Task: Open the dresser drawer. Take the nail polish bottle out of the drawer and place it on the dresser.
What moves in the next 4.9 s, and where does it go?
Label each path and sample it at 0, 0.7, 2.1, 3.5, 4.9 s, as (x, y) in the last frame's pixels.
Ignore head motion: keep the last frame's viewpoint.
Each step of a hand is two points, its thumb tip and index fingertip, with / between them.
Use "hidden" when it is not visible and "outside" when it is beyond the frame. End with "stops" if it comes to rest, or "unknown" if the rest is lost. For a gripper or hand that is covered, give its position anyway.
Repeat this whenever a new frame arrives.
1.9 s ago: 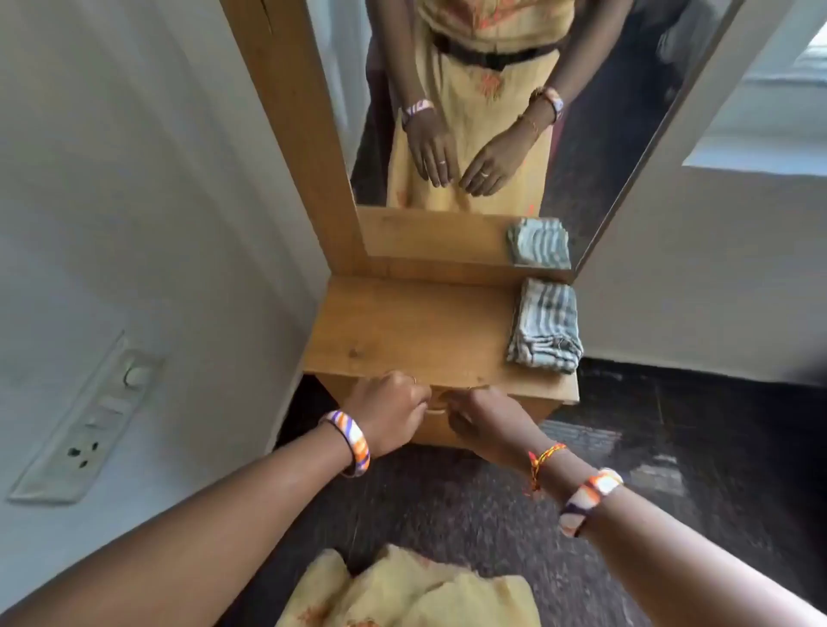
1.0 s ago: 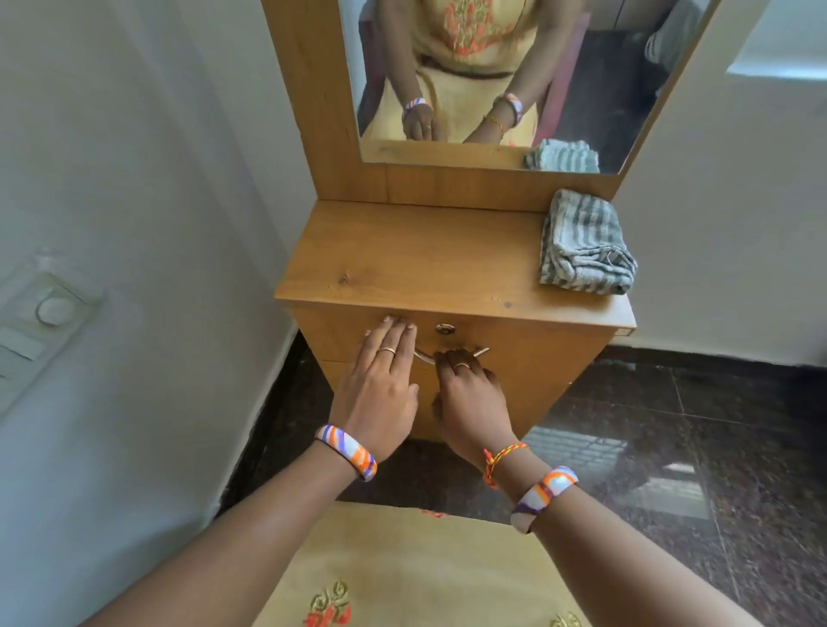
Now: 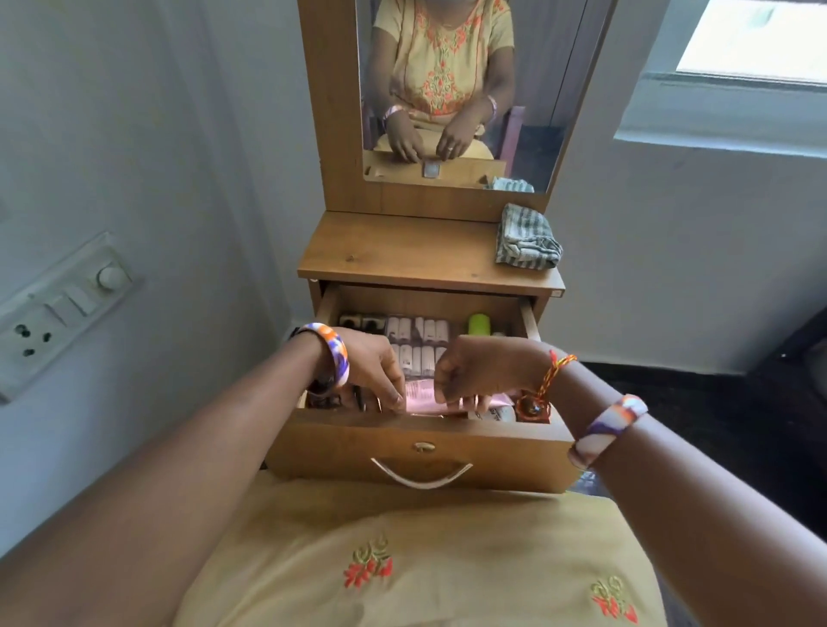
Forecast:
yellow nail polish bottle: (349, 323) hidden (353, 213) (338, 196) (341, 179)
beige square nail polish bottle: (372, 326) hidden (376, 204) (359, 191) (363, 179)
left hand: (403, 400)/(402, 410) (347, 326)/(350, 326) (356, 192)/(347, 190) (332, 205)/(322, 200) (357, 344)/(356, 336)
right hand: (444, 395)/(441, 402) (394, 333)/(364, 321) (383, 206)/(371, 194) (369, 207)/(371, 206) (376, 353)/(372, 339)

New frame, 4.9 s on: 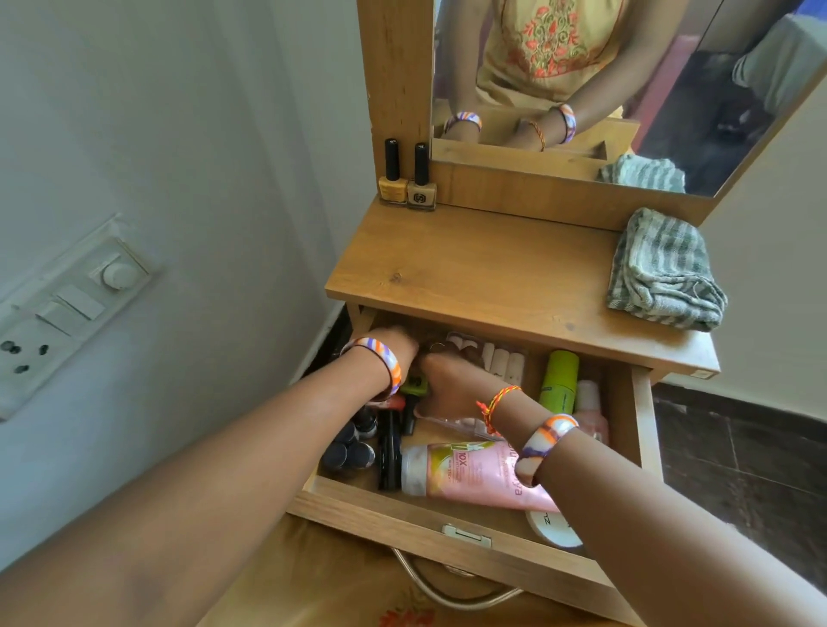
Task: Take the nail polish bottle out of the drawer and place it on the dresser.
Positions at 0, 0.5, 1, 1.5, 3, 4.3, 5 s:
dark nail polish with white cap: hidden (372, 391) (403, 280) (400, 201) (382, 186) stops
green nail polish bottle: (412, 394) (422, 399) (453, 314) (432, 226) (409, 192) stops
black nail polish with white label: (363, 421) (363, 421) (363, 421) (363, 421) hidden (349, 452) (356, 434)
nail polish with silver cap: (359, 455) (359, 455) (359, 455) (359, 455) hidden (355, 493) (401, 459)
left hand: (395, 383)/(396, 367) (393, 388)/(392, 366) (401, 268)/(407, 265) (400, 212)/(394, 195) (412, 369)/(414, 370) (374, 440)/(368, 424) (353, 398)/(343, 403)
right hand: (416, 405)/(415, 377) (426, 411)/(407, 376) (459, 323)/(442, 309) (430, 229)/(441, 215) (431, 346)/(418, 351) (353, 490)/(361, 448) (407, 431)/(383, 451)

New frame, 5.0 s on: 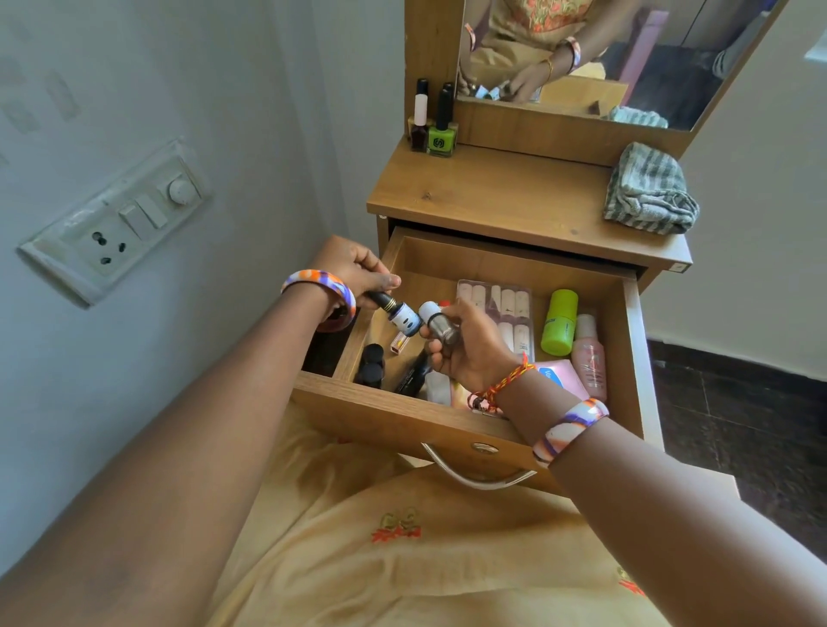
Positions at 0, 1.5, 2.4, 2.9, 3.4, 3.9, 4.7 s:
black nail polish with white label: (399, 313) (416, 143) (422, 135) stops
nail polish with silver cap: (439, 323) (447, 155) (444, 137) stops
nude nail polish with black cap: (368, 375) (368, 375) (368, 375) (376, 363) (384, 349) (393, 335) (417, 158)
nude nail polish with black cap: (372, 356) (372, 356) (372, 356) (387, 341) (403, 325) (420, 308) (446, 162)
left hand: (398, 282)/(390, 283) (432, 131)/(409, 124) (451, 218)/(431, 210) (396, 354)/(393, 340) (399, 356)/(401, 347) (402, 330)/(410, 302) (427, 164)/(419, 133)
right hand: (441, 312)/(422, 324) (441, 165)/(446, 152) (424, 231)/(433, 217) (411, 365)/(404, 346) (406, 365)/(398, 342) (409, 331)/(404, 313) (444, 176)/(448, 157)

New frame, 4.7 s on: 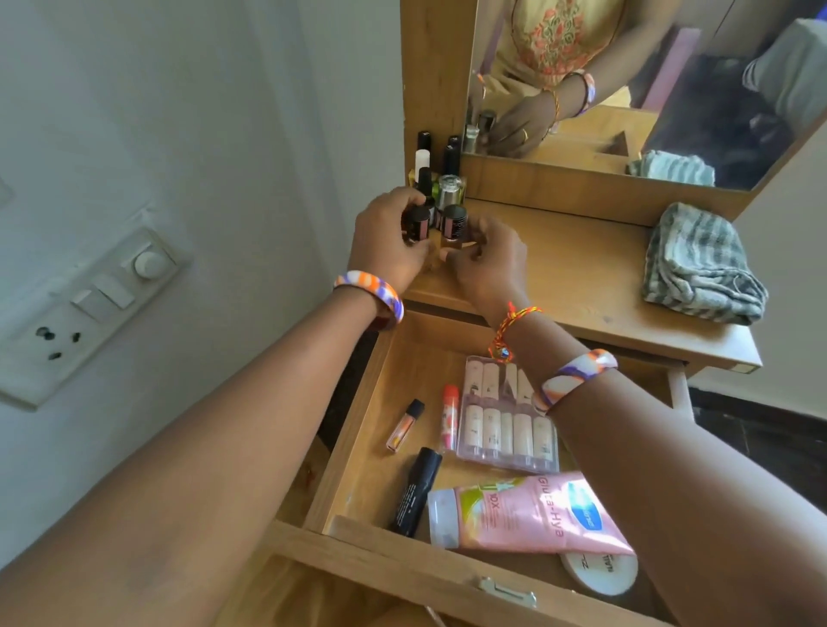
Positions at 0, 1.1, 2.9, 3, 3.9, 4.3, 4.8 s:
nude nail polish with black cap: (417, 226) (413, 204) stops
small peach lip gloss with black cap: (404, 427) hidden (404, 237) stops
black makeup stick: (416, 491) (416, 491) (429, 237) stops
pink and orange lip balm: (450, 416) (450, 416) (450, 416) (450, 416) (453, 429) (485, 378) (540, 297)
left hand: (429, 234)/(420, 197) (409, 422)/(411, 427) (396, 247)/(389, 224) (398, 253)/(388, 229) (457, 415)/(440, 422) (478, 370)/(485, 361) (511, 322)/(515, 294)
right hand: (450, 246)/(455, 223) (432, 449)/(421, 436) (421, 269)/(437, 235) (422, 274)/(437, 239) (486, 437)/(477, 438) (474, 385)/(475, 382) (518, 310)/(553, 256)

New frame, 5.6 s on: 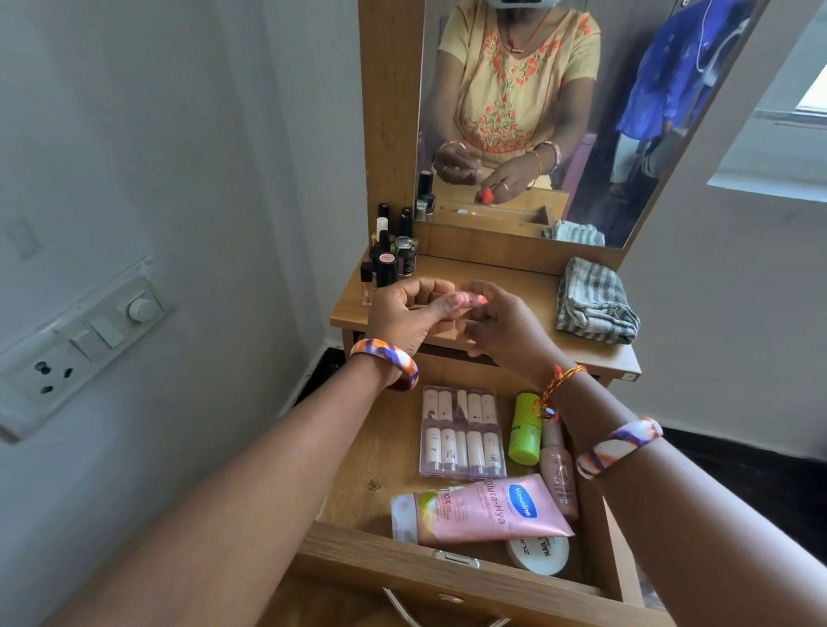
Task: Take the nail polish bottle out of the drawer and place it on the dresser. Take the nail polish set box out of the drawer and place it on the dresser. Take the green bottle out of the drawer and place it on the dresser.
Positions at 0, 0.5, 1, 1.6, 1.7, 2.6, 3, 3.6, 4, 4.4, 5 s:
pink and orange lip balm: (468, 301) (471, 285) (438, 245) stops
clear nail polish set box: (463, 432) (463, 432) (463, 432) (463, 432) (463, 432) (452, 428) (450, 416) (484, 348) (488, 322) (505, 301) (529, 291)
left hand: (457, 299)/(455, 289) (450, 323)/(453, 319) (447, 295)/(449, 285) (462, 353)/(461, 363) (457, 376)/(458, 381) (417, 440)/(408, 448) (407, 437)/(412, 428) (439, 356)/(443, 353) (448, 324)/(443, 305) (471, 323)/(466, 288) (500, 313)/(493, 285)
right hand: (461, 324)/(458, 293) (466, 301)/(468, 298) (428, 268)/(436, 261) (451, 293)/(451, 286) (458, 310)/(458, 306) (481, 428)/(488, 422) (483, 424)/(487, 424) (527, 350)/(530, 351) (516, 365)/(524, 326) (534, 330)/(534, 307) (505, 374)/(499, 378)

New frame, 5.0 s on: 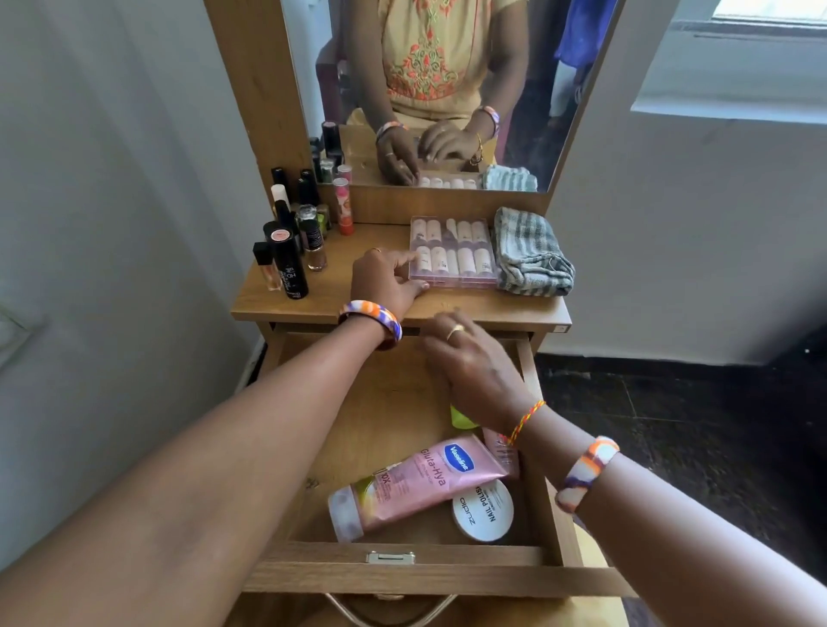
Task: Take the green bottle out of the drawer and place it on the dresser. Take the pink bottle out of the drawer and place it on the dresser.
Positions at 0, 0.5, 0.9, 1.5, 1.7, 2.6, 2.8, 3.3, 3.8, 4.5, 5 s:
lime green bottle: (463, 415) (460, 379) (416, 379) (379, 252) (385, 233) (396, 209) stops
small pink bottle: (501, 450) (501, 450) (501, 450) (501, 450) (501, 450) (501, 450) (501, 450) (500, 449) (497, 397) (434, 281) (442, 237)
pink Vaseline lotion tube: (416, 486) (416, 486) (416, 486) (416, 486) (416, 486) (416, 486) (418, 484) (372, 439) (375, 450) (368, 447) (368, 447)
left hand: (425, 279)/(415, 248) (395, 362)/(403, 350) (398, 427)/(391, 407) (381, 283)/(370, 280) (381, 260)/(374, 257) (399, 377)/(403, 367) (405, 511)/(399, 451) (366, 482)/(343, 434) (409, 431)/(391, 381) (396, 309)/(395, 307) (426, 284)/(428, 276)
right hand: (431, 349)/(427, 352) (451, 376)/(449, 357) (404, 390)/(402, 333) (384, 280)/(391, 243) (406, 266)/(404, 234) (453, 394)/(447, 384) (442, 487)/(417, 439) (501, 429)/(483, 400) (489, 462)/(493, 415) (457, 287)/(427, 278) (466, 277)/(440, 263)

